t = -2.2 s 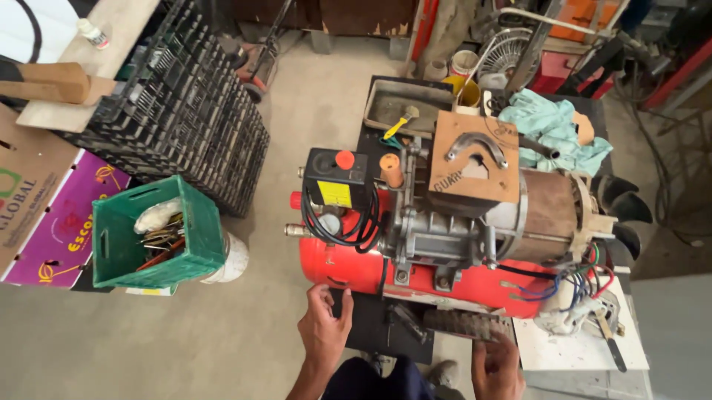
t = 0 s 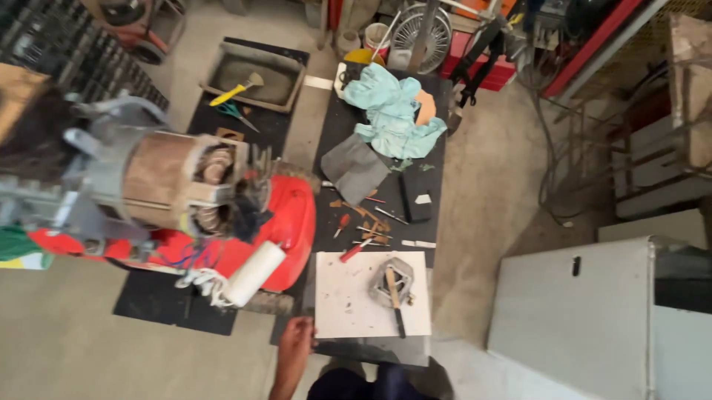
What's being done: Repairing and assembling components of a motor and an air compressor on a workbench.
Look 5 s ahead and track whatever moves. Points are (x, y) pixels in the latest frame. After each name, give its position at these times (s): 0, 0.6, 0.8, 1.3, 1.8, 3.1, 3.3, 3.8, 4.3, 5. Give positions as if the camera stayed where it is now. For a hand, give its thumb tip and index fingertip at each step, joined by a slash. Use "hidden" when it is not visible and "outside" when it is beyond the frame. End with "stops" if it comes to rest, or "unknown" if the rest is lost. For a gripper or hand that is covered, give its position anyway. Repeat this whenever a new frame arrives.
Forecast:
wire brush with black handle: (396, 302) (396, 302) (392, 286) (393, 295) (407, 228) (377, 270) (360, 278) (369, 270) (356, 281) (355, 280)
gray metal cylinder head: (392, 282) (392, 282) (392, 282) (392, 282) (391, 269) (372, 279) (364, 284) (370, 279) stops
left hand: (308, 322)/(310, 320) (386, 302)/(373, 305) (408, 301)/(388, 300) (407, 304)/(398, 308) (412, 257)/(401, 267) (351, 298)/(336, 314) stops
right hand: (403, 368)/(416, 360) (496, 266)/(491, 261) (487, 252)/(479, 248) (444, 272)/(430, 271) (407, 233)/(403, 235) (388, 268)/(374, 272) (376, 270)/(361, 278) (381, 265)/(366, 271) (372, 270)/(358, 278) (375, 270)/(360, 278)

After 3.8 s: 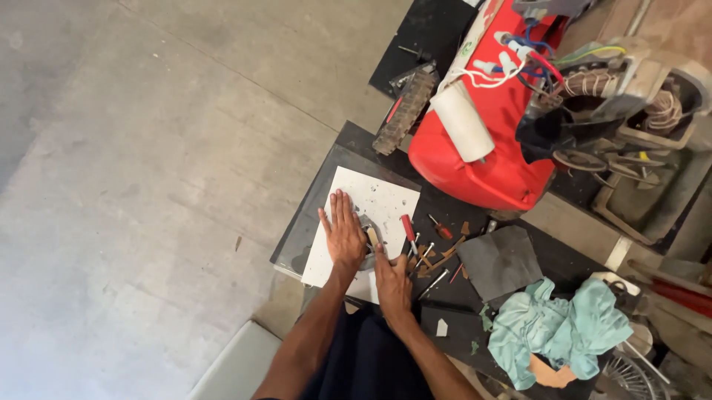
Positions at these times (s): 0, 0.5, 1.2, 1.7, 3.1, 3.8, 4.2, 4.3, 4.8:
wire brush with black handle: (377, 246) (371, 228) (372, 228) (372, 244) (372, 229) (370, 220) (371, 213) (374, 226) (375, 229)
right hand: (378, 260)/(377, 242) (375, 248)/(372, 230) (373, 251)/(371, 233) (375, 264)/(372, 247) (374, 246)/(371, 232) (373, 242)/(372, 226) (375, 236)/(373, 220) (379, 246)/(377, 230) (379, 246)/(376, 230)

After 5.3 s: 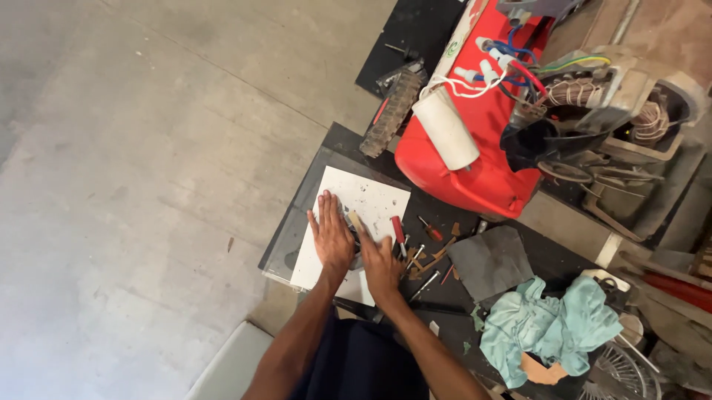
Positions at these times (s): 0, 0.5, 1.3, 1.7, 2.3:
wire brush with black handle: (359, 228) (363, 243) (353, 222) (437, 280) (465, 313)
right hand: (364, 244)/(359, 228) (367, 255)/(364, 241) (360, 240)/(358, 226) (436, 290)/(443, 278) (543, 344)/(543, 329)

